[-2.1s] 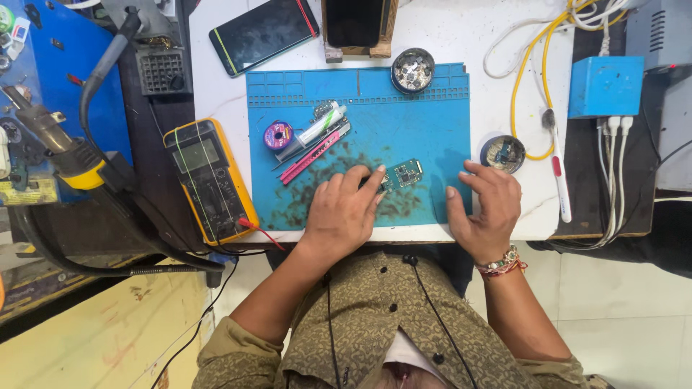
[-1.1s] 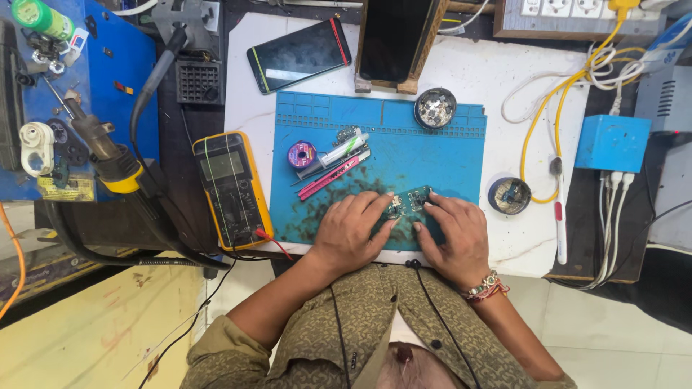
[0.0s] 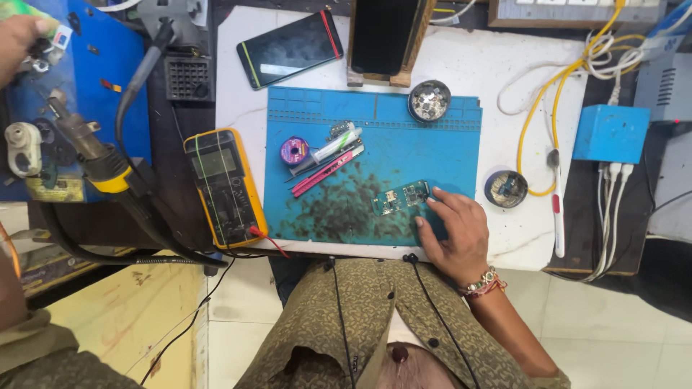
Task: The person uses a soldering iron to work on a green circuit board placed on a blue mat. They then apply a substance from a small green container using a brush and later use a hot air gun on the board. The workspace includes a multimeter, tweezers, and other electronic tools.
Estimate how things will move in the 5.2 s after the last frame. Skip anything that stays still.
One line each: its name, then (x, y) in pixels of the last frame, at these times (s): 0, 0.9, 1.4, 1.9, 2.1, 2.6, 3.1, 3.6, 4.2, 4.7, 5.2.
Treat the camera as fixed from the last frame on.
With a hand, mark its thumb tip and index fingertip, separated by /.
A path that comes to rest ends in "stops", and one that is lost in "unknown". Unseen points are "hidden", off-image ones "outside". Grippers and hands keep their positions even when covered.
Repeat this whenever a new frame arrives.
small green container: (35, 22) (415, 212) (403, 226) (316, 181) (319, 173) (310, 186) (391, 216) (393, 209) (395, 218) (419, 190) (405, 158)
round green lid: (11, 9) (421, 212) (413, 227) (443, 170) stops
metal tweezers: (324, 161) (324, 161) (324, 161) (324, 161) (341, 149) (332, 165) (382, 202) (441, 247) (451, 216) (457, 197) (474, 206)
pink utility knife: (328, 171) (328, 171) (328, 171) (328, 171) (341, 167) (333, 175) stops
white flux syringe: (332, 147) (332, 147) (332, 147) (332, 147) (340, 136) (332, 128) stops
purple solder wire spool: (295, 151) (295, 151) (295, 151) (295, 151) (296, 133) (293, 138) stops
left hand: (69, 132)/(51, 121) (413, 222)/(411, 194) (404, 241)/(402, 220) (323, 180)/(317, 170) (326, 178)/(317, 154) (322, 186)/(316, 180) (414, 225)/(404, 199) (400, 217)/(405, 185) (388, 227)/(400, 199) (410, 186)/(424, 155) (419, 169)/(413, 140)
right hand: (423, 219)/(431, 201) (406, 223)/(425, 196) (415, 237)/(414, 208) (437, 190)/(455, 158) (442, 193)/(461, 168) (438, 206)/(445, 191) (454, 173)/(464, 161) (418, 238)/(421, 230) (427, 249)/(401, 234) (438, 188)/(431, 183) (468, 198)/(462, 193)

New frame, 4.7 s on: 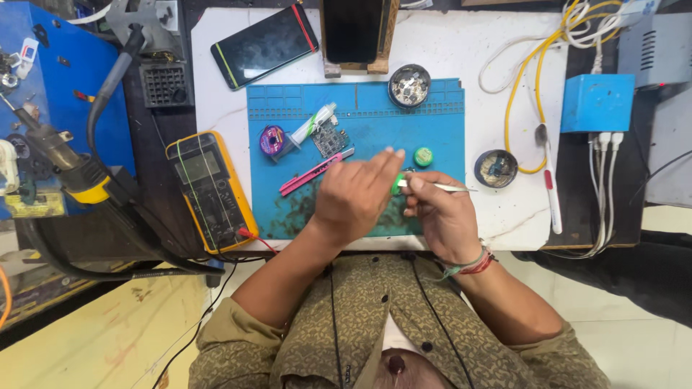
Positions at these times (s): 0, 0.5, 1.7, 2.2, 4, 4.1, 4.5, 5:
small green container: (399, 184) (384, 154) stops
metal tweezers: (437, 187) (453, 194) (391, 246) (393, 255) (435, 115) stops
left hand: (389, 181)/(399, 149) (398, 164)/(389, 136) (368, 229)/(373, 197) (368, 228)/(373, 199) (371, 225)/(369, 208) stops
right hand: (419, 181)/(412, 177) (449, 188)/(443, 184) (392, 246)/(388, 231) (391, 247)/(388, 235) unknown

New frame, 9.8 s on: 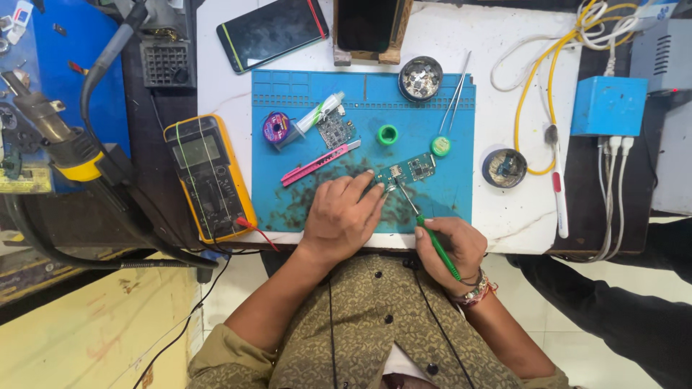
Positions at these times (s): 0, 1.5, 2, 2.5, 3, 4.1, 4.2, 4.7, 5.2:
right hand: (423, 225)/(431, 221) (411, 228)/(421, 226) stops

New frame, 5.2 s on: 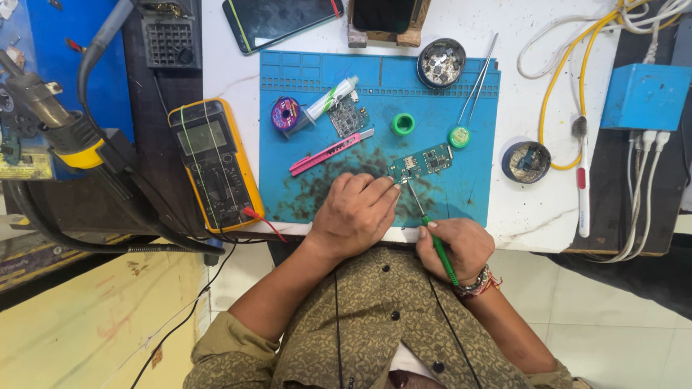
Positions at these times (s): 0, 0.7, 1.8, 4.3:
long green circuit board: (421, 163) (417, 164) (450, 147) (450, 147)
green-handled soldering iron: (430, 230) (439, 168) outside hidden
square grey circuit board: (348, 116) (348, 116) (383, 149) (390, 177)
pink utility knife: (331, 152) (334, 143) (303, 118) (303, 118)
left hand: (394, 205)/(396, 187) (324, 159)/(321, 136) (368, 172)/(375, 137) (393, 197)/(386, 155)
right hand: (423, 228)/(433, 227) (400, 177)/(440, 138) outside outside

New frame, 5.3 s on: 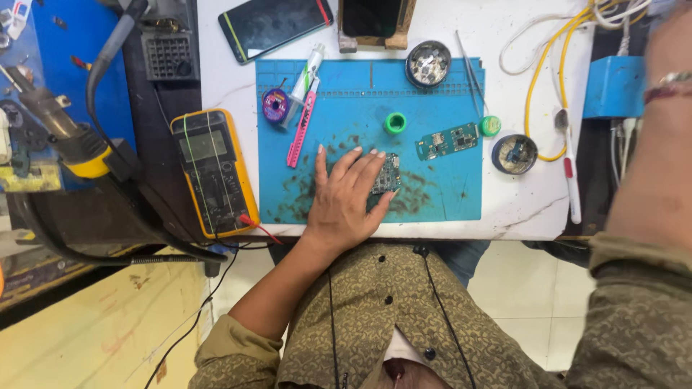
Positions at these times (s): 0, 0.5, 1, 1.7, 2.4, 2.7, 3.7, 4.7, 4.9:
small green container: (395, 123) (387, 104) (377, 71) stops
metal tweezers: (470, 76) (470, 76) (470, 76) (470, 76) (470, 76) (470, 76) (466, 61) (430, 189) (427, 191)
square grey circuit board: (384, 174) (383, 171) (382, 168) (381, 167) (380, 160) stops
black and yellow hot air gun: (89, 163) (89, 163) (89, 163) (78, 164) (100, 158) (380, 174) (338, 171) (351, 158) (354, 158)
left hand: (389, 194)/(379, 155) (388, 194)/(380, 148) (396, 206)/(367, 156) (139, 209)/(137, 221) (167, 200)/(127, 205) (336, 241)/(327, 203) (275, 169)/(274, 166) (347, 122)/(335, 138) (352, 124)/(341, 139)
right hand: (652, 37)/(659, 30) (371, 116)/(378, 91) (419, 121)/(431, 102) (383, 194)/(403, 163) (395, 200)/(395, 191) (351, 216)/(333, 197) (475, 79)/(484, 78) (412, 186)/(415, 176) (408, 187)/(412, 179)

